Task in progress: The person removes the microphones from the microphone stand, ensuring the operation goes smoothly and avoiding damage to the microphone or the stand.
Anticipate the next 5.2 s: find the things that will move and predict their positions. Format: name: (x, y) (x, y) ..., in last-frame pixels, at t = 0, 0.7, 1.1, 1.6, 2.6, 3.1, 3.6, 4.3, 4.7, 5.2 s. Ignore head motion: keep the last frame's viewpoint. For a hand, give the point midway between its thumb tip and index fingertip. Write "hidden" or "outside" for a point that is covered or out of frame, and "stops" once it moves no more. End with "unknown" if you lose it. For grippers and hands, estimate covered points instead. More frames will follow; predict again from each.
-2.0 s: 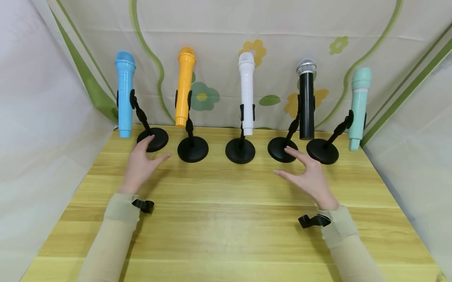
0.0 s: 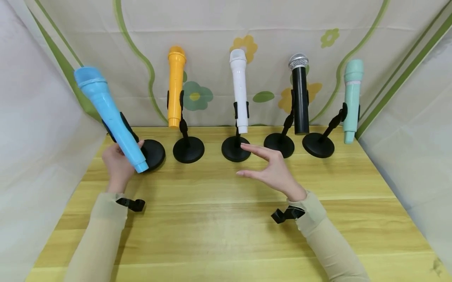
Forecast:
blue microphone: (110, 118) (143, 138) (187, 151) (223, 155) (237, 154) (240, 140) (240, 141) (239, 125) (238, 120) (239, 121)
black microphone stand: (141, 146) (168, 160) (203, 173) (236, 178) (229, 181) (231, 170) stops
left hand: (133, 149) (165, 165) (197, 172) (221, 174) (236, 167) (236, 157) stops
right hand: (240, 161) (248, 157) (251, 157) (254, 158) (252, 147) (244, 125) (239, 123) (239, 107) (238, 102) (241, 115)

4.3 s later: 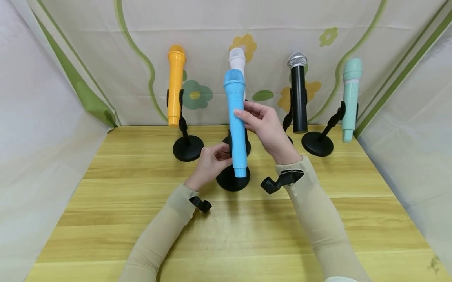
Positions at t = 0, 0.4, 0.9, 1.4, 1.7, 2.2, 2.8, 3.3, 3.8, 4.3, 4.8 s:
blue microphone: (237, 123) (237, 118) (238, 119) (238, 119) (238, 119) (238, 119) (237, 119) (237, 117) (236, 110) (237, 103) (238, 96)
right hand: (237, 106) (237, 101) (240, 113) (241, 122) (241, 124) (242, 125) (241, 123) (241, 121) (240, 113) (241, 105) (242, 99)

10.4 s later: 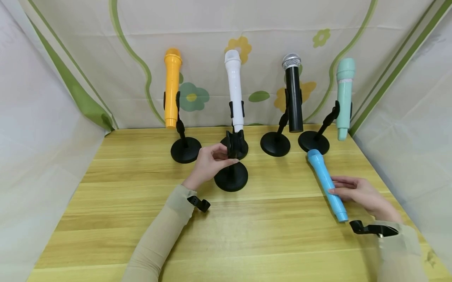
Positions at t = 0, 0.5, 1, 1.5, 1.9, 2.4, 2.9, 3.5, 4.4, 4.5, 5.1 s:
right hand: (334, 184) (333, 186) (334, 185) (336, 172) (320, 159) (280, 151) (252, 145) (235, 135) stops

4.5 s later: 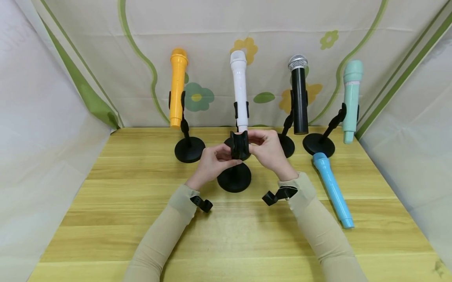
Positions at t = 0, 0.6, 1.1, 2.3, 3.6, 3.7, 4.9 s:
right hand: (238, 139) (238, 139) (238, 140) (237, 140) (238, 146) (238, 146) (233, 148)

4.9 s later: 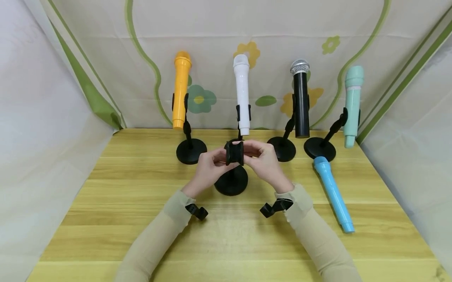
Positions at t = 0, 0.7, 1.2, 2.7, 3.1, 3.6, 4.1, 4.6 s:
black microphone stand: (233, 168) (192, 167) (161, 157) (122, 135) stops
left hand: (235, 161) (191, 160) (157, 148) (111, 126) (113, 130) (133, 134) (173, 132) (189, 129)
right hand: (235, 150) (233, 157) (237, 160) (257, 158) (259, 156) (262, 152) (263, 146) (256, 139)

